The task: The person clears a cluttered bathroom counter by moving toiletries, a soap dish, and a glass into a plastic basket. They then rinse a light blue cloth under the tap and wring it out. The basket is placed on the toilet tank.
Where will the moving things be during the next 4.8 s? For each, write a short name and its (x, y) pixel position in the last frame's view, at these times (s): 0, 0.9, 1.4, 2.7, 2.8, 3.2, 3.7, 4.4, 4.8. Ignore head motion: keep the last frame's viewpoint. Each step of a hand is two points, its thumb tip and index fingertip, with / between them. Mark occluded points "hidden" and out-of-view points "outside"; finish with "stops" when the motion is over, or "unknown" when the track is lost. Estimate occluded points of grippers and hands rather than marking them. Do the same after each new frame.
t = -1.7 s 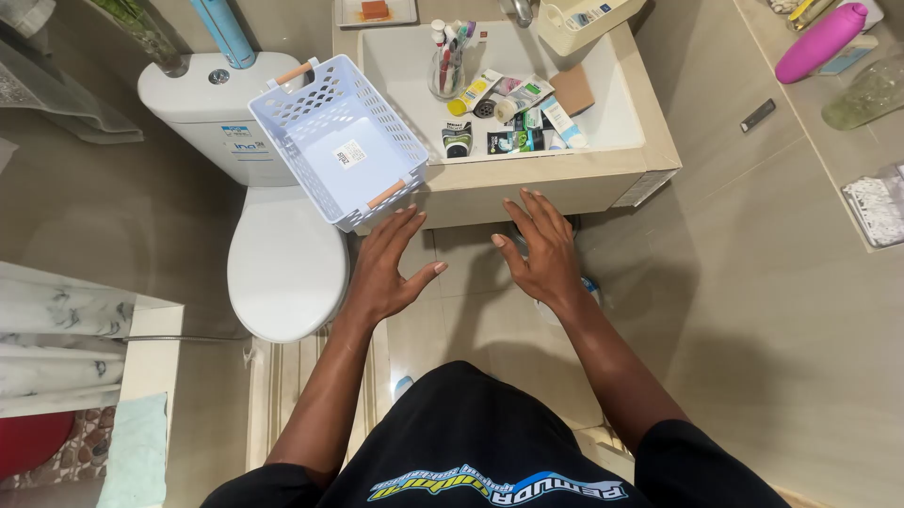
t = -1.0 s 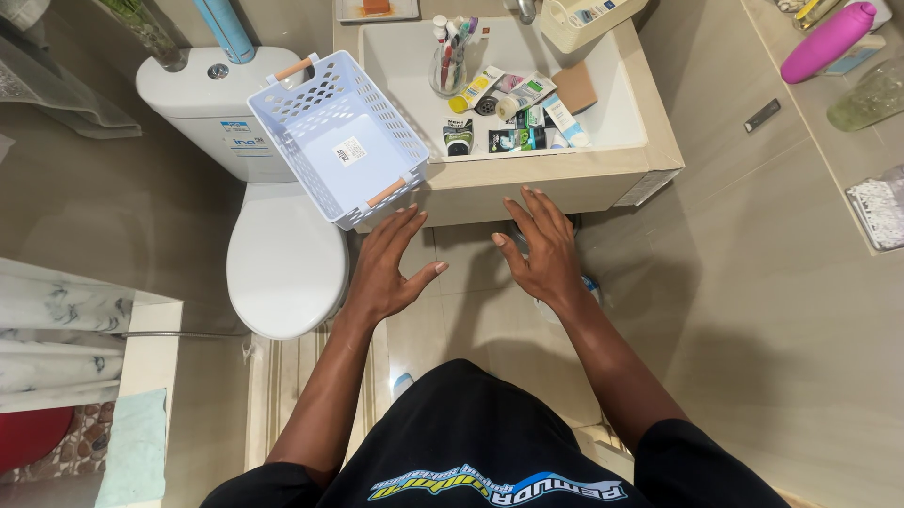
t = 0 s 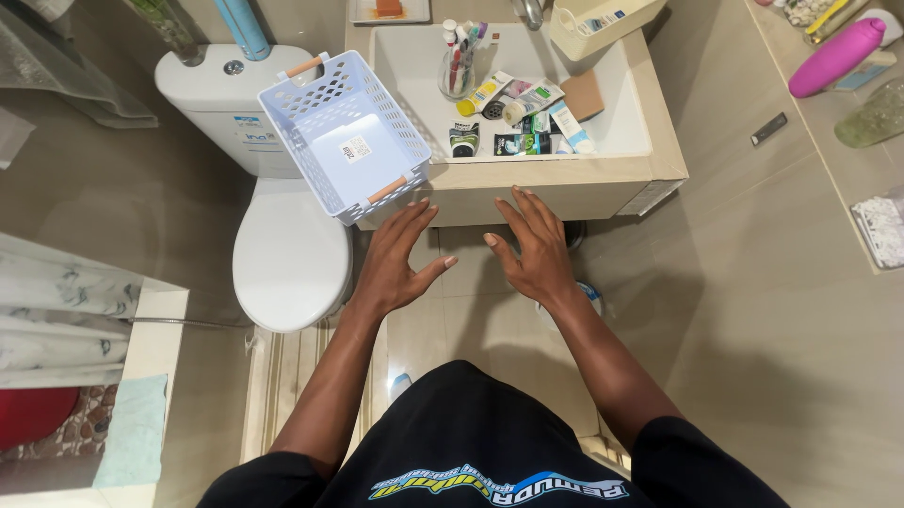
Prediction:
lavender plastic basket: (345, 137) (345, 137) (337, 120) (328, 141) (334, 137) (352, 137) (347, 142) (345, 132) (353, 122)
white and olive tube with black cap: (465, 140) (465, 140) (465, 140) (441, 89) (422, 80) (359, 134) (365, 130) stops
white tube with green label: (533, 100) (533, 100) (533, 100) (533, 100) (533, 100) (533, 100) (533, 100) (518, 97) (454, 78)
left hand: (454, 263)/(432, 207) (400, 226)/(369, 186) (305, 102)/(277, 65) (243, 166)/(244, 162) (249, 161)/(249, 159) (272, 166)/(271, 160) (266, 170)/(266, 165) (269, 161)/(268, 165) (280, 147)/(280, 154)
right hand: (490, 237)/(500, 202) (435, 213)/(457, 182) (414, 147)/(428, 142) (431, 115)/(453, 80) (416, 113)/(431, 65) (386, 163)/(366, 129) (468, 85)/(473, 81) (497, 111)/(529, 114) (462, 127)/(479, 88)

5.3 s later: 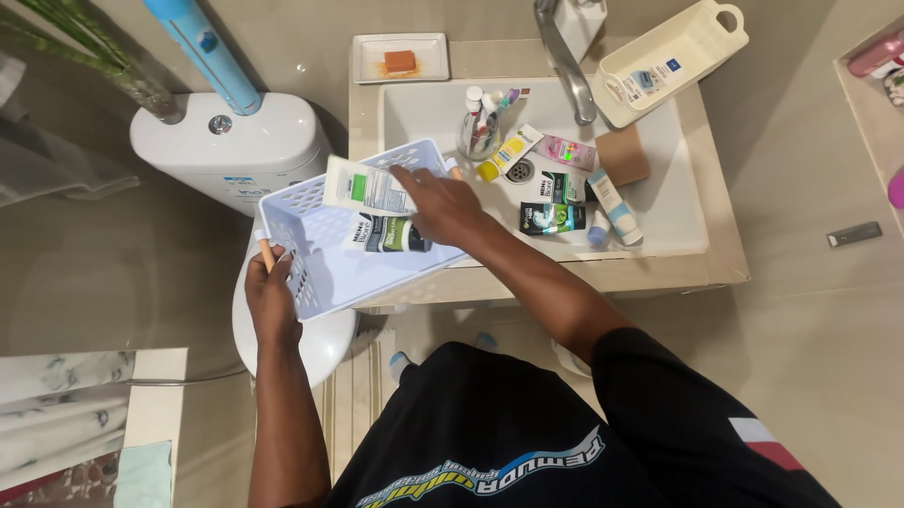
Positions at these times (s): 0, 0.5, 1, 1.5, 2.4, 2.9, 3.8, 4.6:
white tube with green label: (370, 188) (354, 204) stops
white and light blue tube: (614, 206) (603, 206) (516, 141) (423, 170) (366, 228) stops
black and white Men's Biore tube: (565, 188) (565, 188) (565, 188) (565, 188) (565, 188) (552, 194) (397, 226) (419, 215)
right hand: (418, 212)/(396, 166) (592, 222)/(608, 188) (500, 185)/(518, 130) (416, 192)/(430, 146) (615, 186)/(638, 172) (561, 208)/(574, 181) (426, 197)/(432, 188) (490, 183)/(502, 181)

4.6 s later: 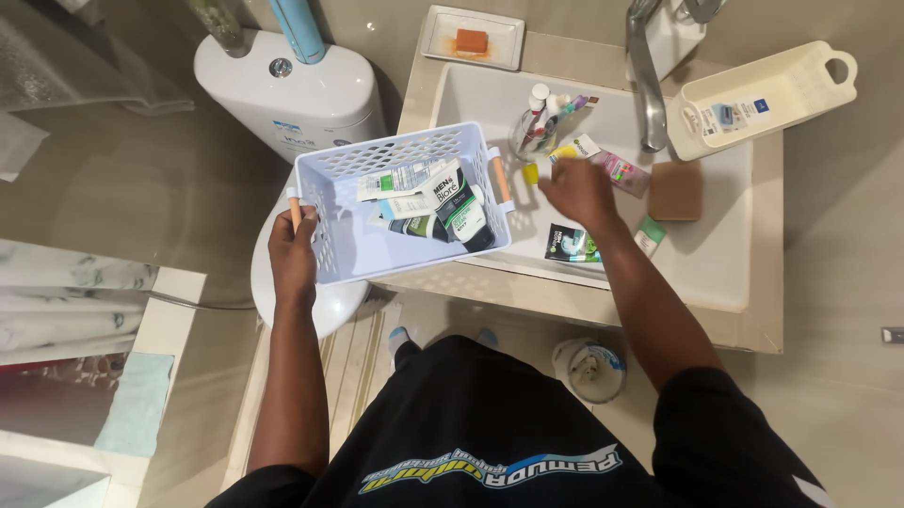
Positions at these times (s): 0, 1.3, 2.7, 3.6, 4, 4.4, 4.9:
black and teal Garnier tube: (573, 246) (562, 202) (338, 208) stops
green and white tube with blue cap: (648, 237) (648, 237) (625, 243) (400, 221) stops
yellow and white Garnier tube: (564, 155) (564, 155) (564, 155) (564, 155) (564, 155) (565, 163) (528, 143)
left hand: (310, 214)/(313, 216) (311, 209)/(314, 208) (287, 213)/(303, 203) (312, 206)/(321, 217) (302, 209)/(311, 221) (304, 210)/(310, 218) (316, 210)/(307, 203)
right hand: (542, 183)/(554, 183) (558, 235)/(580, 192) (611, 242)/(651, 221) (504, 150)/(498, 141) (568, 160)/(569, 173) (573, 165)/(572, 173) (556, 166)/(562, 165)

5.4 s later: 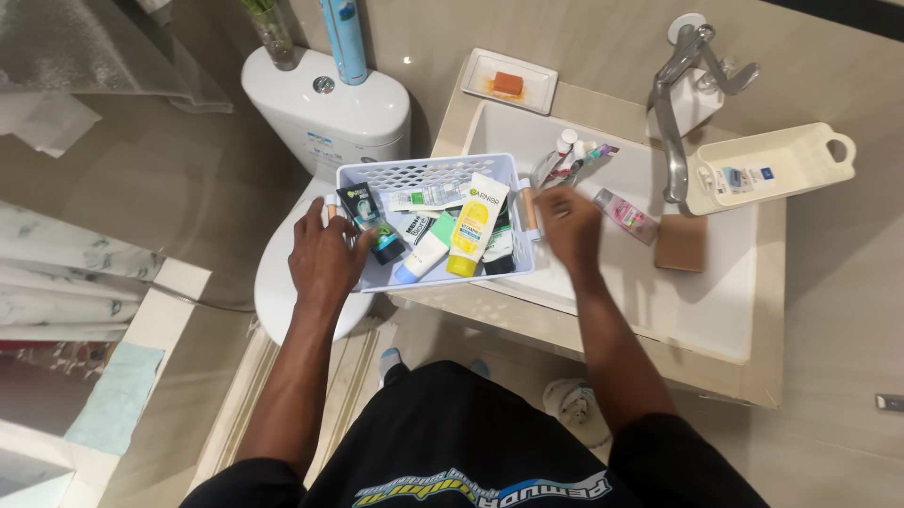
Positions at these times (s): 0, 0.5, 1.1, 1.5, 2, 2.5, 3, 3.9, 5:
black and teal Garnier tube: (370, 222) (368, 221) (384, 261) (399, 280) (399, 279) (406, 274) (404, 249) stops
clear drinking glass: (557, 171) (548, 177) (549, 181) (558, 207) (559, 223) (583, 236) (621, 254) (655, 270) (658, 272)
bunch of toothpaste tubes and toothbrushes: (572, 152) (560, 153) (559, 157) (567, 185) (557, 196) (550, 226) (560, 239) (566, 245) (566, 245)
red and white toothbrush pair: hidden hidden hidden hidden hidden hidden (568, 264) (549, 271) (549, 271)
left hand: (374, 237)/(352, 234) (367, 236)/(359, 216) (368, 276)/(379, 257) (386, 258)/(379, 276) (382, 261)/(379, 267) (382, 261)/(378, 266) (383, 260)/(379, 265) (383, 256)/(379, 261) (376, 262)/(370, 259)
right hand: (539, 198)/(541, 198) (529, 194)/(576, 169) (522, 197)/(560, 173) (534, 224)/(567, 200) (538, 249)/(571, 201) (571, 265)/(569, 217) (608, 283)/(603, 236) (632, 292)/(631, 246) (637, 290)/(641, 239)

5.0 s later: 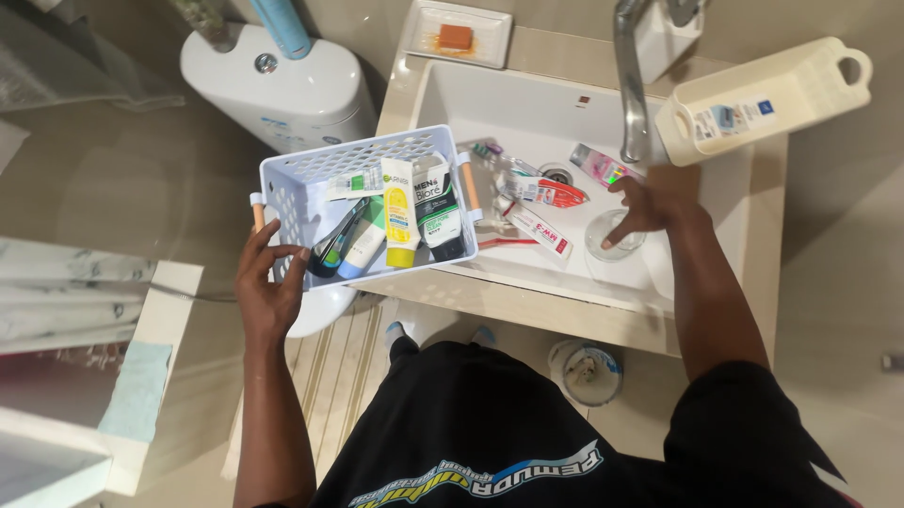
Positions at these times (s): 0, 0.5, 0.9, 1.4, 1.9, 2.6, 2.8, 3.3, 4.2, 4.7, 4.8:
pink bottle with silver cap: (603, 168) (574, 151) (508, 164) (506, 174) (510, 179) (507, 198) (504, 212) hidden hidden (405, 113) (354, 119)
bunch of toothpaste tubes and toothbrushes: (534, 207) (534, 207) (534, 207) (529, 211) (530, 219) (534, 238) (528, 248) (512, 237) (537, 185) (393, 170) (347, 170)
left hand: (307, 254)/(301, 251) (306, 246)/(302, 244) (305, 244)/(302, 239) (307, 243)/(305, 240) (309, 249)/(309, 247) (310, 252)/(308, 249) (308, 252)/(307, 249) (309, 253)/(308, 251) (309, 252)/(308, 249) (307, 250)/(283, 226) (310, 250)/(278, 222)
right hand: (610, 247)/(617, 189) (571, 177)/(588, 144) (513, 192)/(505, 151) (509, 194)/(512, 175) (515, 202)/(514, 176) (509, 225)/(511, 191) (501, 256)/(502, 196) (514, 251)/(495, 182) (536, 186)/(525, 147) (404, 182)/(389, 90) (363, 189)/(331, 96)

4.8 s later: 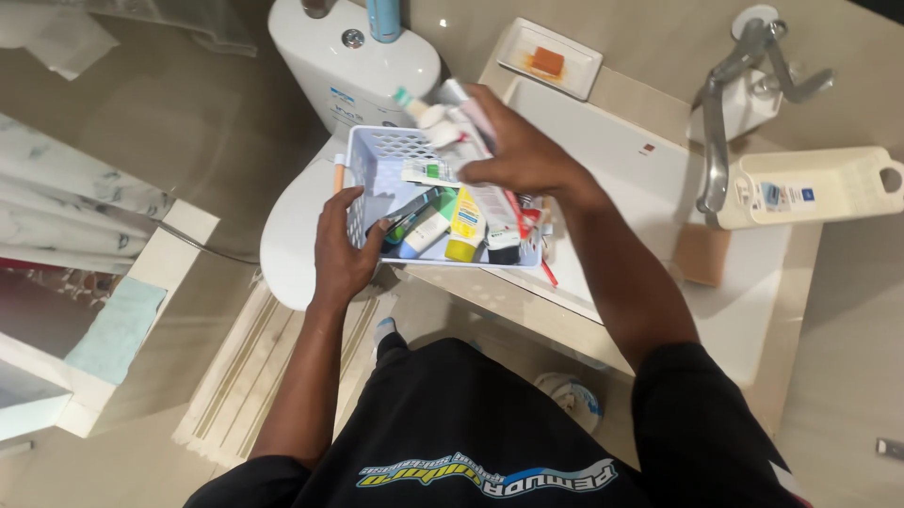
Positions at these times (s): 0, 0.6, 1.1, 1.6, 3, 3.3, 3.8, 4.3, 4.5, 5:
black and teal Garnier tube: (407, 217) (406, 217) (411, 219) (410, 220) (412, 224) (409, 224) (412, 228) (404, 236) stops
pink bottle with silver cap: (472, 111) (395, 159) (431, 163) stops
bunch of toothpaste tubes and toothbrushes: (468, 155) (399, 180) (430, 187) stops
red and white toothbrush pair: (548, 270) (548, 270) (548, 270) (548, 270) (546, 262) (582, 186) (443, 192) (428, 204) (442, 207) (442, 207)
left hand: (384, 225)/(361, 191) (388, 228)/(353, 183) (386, 231)/(355, 186) (390, 230)/(382, 211) (394, 238)/(383, 212) (393, 237)/(383, 211) (387, 234)/(371, 199) (379, 241)/(365, 200) (363, 231)/(355, 197) (341, 219)/(327, 195)
right hand: (462, 178)/(456, 85) (434, 190)/(379, 138) (448, 184)/(412, 129) (442, 153)/(414, 108) (534, 238)/(546, 220) (574, 195)/(594, 184) (477, 205)/(463, 173) (438, 209)/(436, 178) (517, 132)/(511, 122) (579, 76)/(574, 107)

